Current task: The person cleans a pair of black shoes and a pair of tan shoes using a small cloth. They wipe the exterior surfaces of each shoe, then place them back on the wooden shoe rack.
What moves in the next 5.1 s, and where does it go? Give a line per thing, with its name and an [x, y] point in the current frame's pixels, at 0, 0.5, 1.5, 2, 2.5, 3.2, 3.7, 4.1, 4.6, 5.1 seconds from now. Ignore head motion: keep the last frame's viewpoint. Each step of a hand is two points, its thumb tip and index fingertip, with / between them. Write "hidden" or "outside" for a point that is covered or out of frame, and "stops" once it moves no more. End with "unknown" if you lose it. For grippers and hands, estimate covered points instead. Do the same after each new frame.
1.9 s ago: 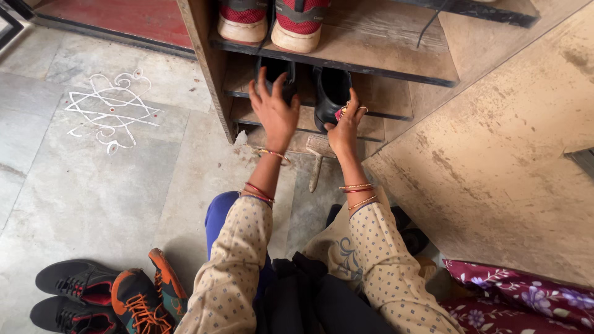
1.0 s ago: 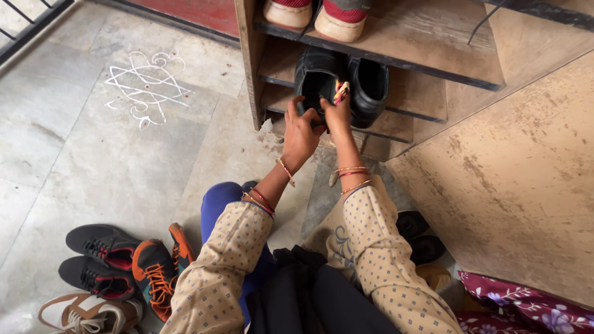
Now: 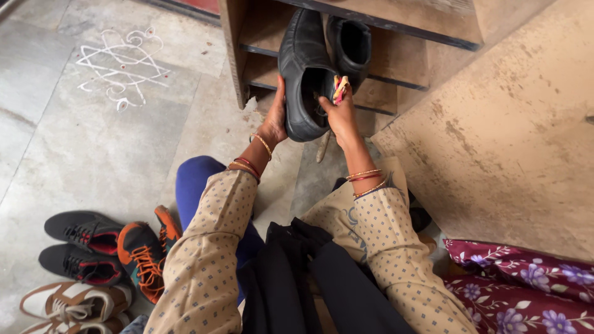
black leather slip-on shoe: [305, 76] [310, 86] [307, 101] [314, 109] [304, 103] [291, 69] [288, 60] [290, 61] [289, 70] [287, 68]
small red and cream cloth: [340, 89] [328, 124] [357, 86] [320, 79] [319, 65] [314, 61] [308, 60] stops
left hand: [278, 75]/[311, 83] [290, 89]/[313, 97] [282, 106]/[303, 111] [298, 106]/[309, 115] [288, 105]/[302, 117] [292, 85]/[269, 71] [292, 87]/[274, 75] [278, 74]/[262, 57] [251, 63]/[251, 63] [196, 79]/[188, 43]
right hand: [321, 98]/[339, 78] [335, 127]/[327, 114] [351, 95]/[354, 83] [315, 102]/[320, 75] [315, 83]/[319, 61] [314, 76]/[314, 59] [309, 76]/[308, 56] [311, 74]/[311, 51] stops

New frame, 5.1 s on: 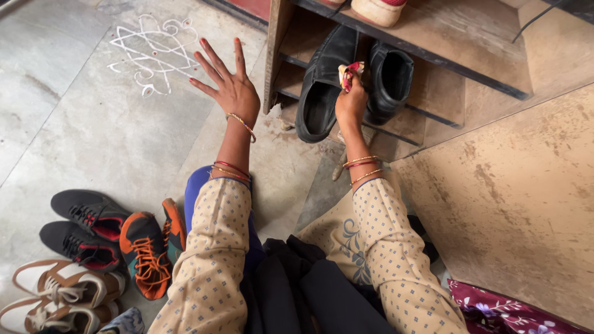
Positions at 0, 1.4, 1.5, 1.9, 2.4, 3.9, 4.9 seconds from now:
small red and cream cloth: [350, 75] [327, 70] [332, 65] [340, 55] [311, 71] [315, 68] [344, 68]
left hand: [235, 79]/[234, 42] [294, 77]/[333, 73] [297, 76]/[335, 73] [296, 76]/[329, 77] [290, 80]/[322, 77] [292, 79]/[319, 78] [291, 84]/[311, 80]
right hand: [347, 88]/[350, 68] [323, 91]/[327, 69] [325, 85]/[333, 62] [345, 72]/[343, 42] [313, 78]/[310, 71] [319, 74]/[314, 66] [340, 66]/[358, 51]

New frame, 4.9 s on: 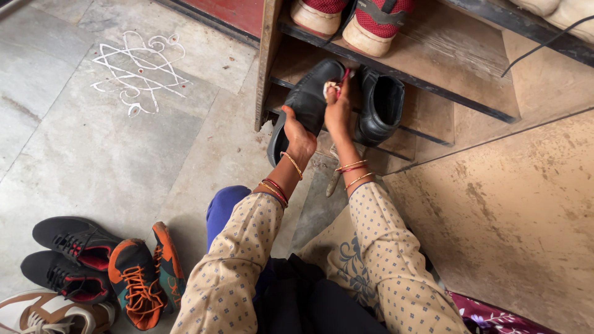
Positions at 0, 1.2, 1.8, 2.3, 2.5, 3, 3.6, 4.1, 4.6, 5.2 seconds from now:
black leather slip-on shoe: [308, 104] [306, 94] [305, 94] [311, 98] [304, 95] [307, 96] [304, 99] [311, 110] [311, 113] [310, 118]
small red and cream cloth: [334, 89] [327, 89] [325, 101] [341, 90] [326, 99] [324, 106] [317, 104] [338, 89] [344, 84] [332, 91]
left hand: [282, 106]/[302, 101] [278, 103]/[300, 94] [276, 102]/[298, 93] [281, 105]/[302, 98] [275, 103]/[297, 96] [280, 106]/[302, 101] [278, 106]/[300, 103] [278, 103]/[297, 110] [279, 100]/[293, 116] [287, 98]/[308, 122]
right hand: [330, 88]/[347, 72] [324, 91]/[338, 77] [322, 100]/[328, 105] [338, 88]/[348, 79] [322, 101]/[335, 88] [321, 103]/[340, 92] [313, 104]/[338, 91] [334, 87]/[357, 71] [342, 82]/[350, 68] [327, 88]/[336, 67]

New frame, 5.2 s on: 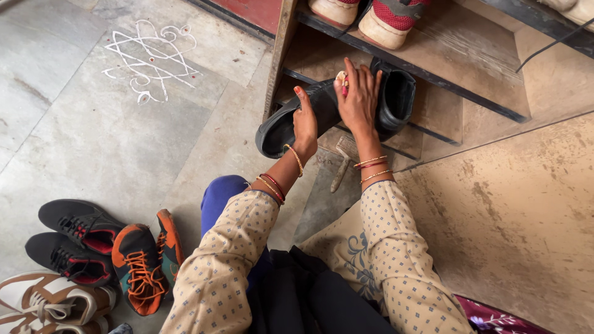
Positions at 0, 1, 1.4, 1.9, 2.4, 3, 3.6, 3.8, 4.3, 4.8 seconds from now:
black leather slip-on shoe: [319, 109] [314, 108] [317, 108] [321, 107] [326, 107] [325, 101] [328, 96] [325, 90] [328, 85] [329, 82]
small red and cream cloth: [343, 83] [307, 100] [332, 85] [318, 96] [344, 84] [311, 99] [362, 77] [349, 85] [335, 104] [333, 104]
left hand: [297, 89]/[317, 114] [287, 90]/[306, 90] [288, 86]/[300, 83] [293, 83]/[315, 82] [296, 84]/[301, 81] [288, 83]/[318, 77] [307, 86]/[325, 88] [300, 88]/[319, 87] stops
right hand: [337, 79]/[347, 59] [308, 94]/[305, 85] [330, 76]/[330, 73] [312, 87]/[309, 84] [346, 74]/[345, 73] [308, 93]/[305, 86] [359, 73]/[376, 53] [344, 81]/[378, 67] [334, 100]/[354, 92] [328, 101]/[358, 88]

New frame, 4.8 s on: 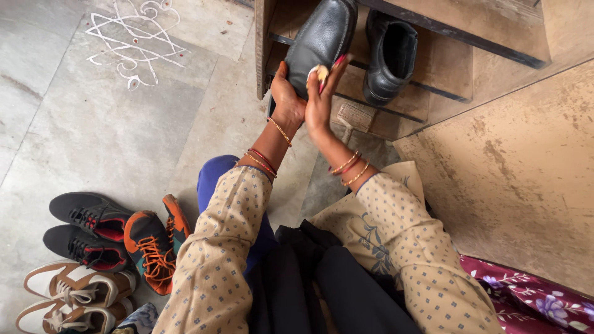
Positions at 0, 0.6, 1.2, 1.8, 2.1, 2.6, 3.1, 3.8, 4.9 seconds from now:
black leather slip-on shoe: [316, 51] [328, 59] [350, 63] [330, 57] [324, 60] [317, 93] [318, 100] [308, 101] [302, 102]
small red and cream cloth: [320, 75] [358, 49] [397, 81] [358, 95] [348, 105] [334, 80] [357, 50] [339, 46] [337, 42]
left hand: [284, 63]/[302, 60] [301, 60]/[318, 62] [327, 43]/[336, 49] [302, 21]/[315, 31] [302, 26]/[311, 30] [327, 35]/[314, 67] [333, 53]/[314, 79] [324, 42]/[315, 67] [321, 41]/[318, 51]
right hand: [314, 72]/[347, 55] [350, 43]/[393, 24] [385, 69]/[418, 45] [339, 96]/[358, 81] [338, 111]/[335, 88] [325, 84]/[338, 75] [345, 40]/[355, 39] [326, 70]/[335, 43] [319, 63]/[331, 41]

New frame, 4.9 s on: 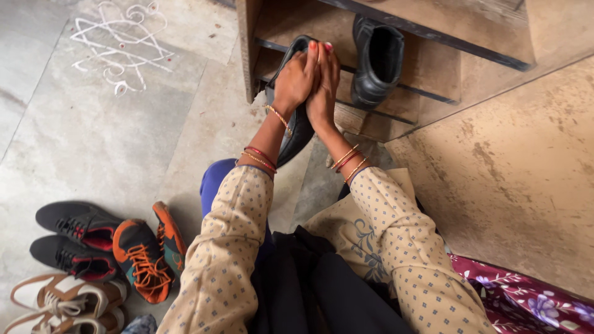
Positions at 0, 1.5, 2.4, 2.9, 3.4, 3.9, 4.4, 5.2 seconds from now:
black leather slip-on shoe: [295, 107] [308, 95] [305, 97] [306, 93] [299, 106] [292, 100] [286, 106] [300, 128]
left hand: [311, 46]/[310, 55] [302, 47]/[317, 78] [294, 44]/[315, 76] [261, 37]/[292, 72] [304, 54]/[286, 87] [289, 48]/[276, 81] [281, 59]/[268, 90] [328, 108]/[312, 115]
right hand: [311, 67]/[322, 45] [316, 78]/[321, 55] [317, 70]/[312, 58] [333, 58]/[331, 78] [310, 65]/[318, 90] [312, 79]/[311, 60] [323, 81]/[316, 75] [315, 101]/[310, 92]

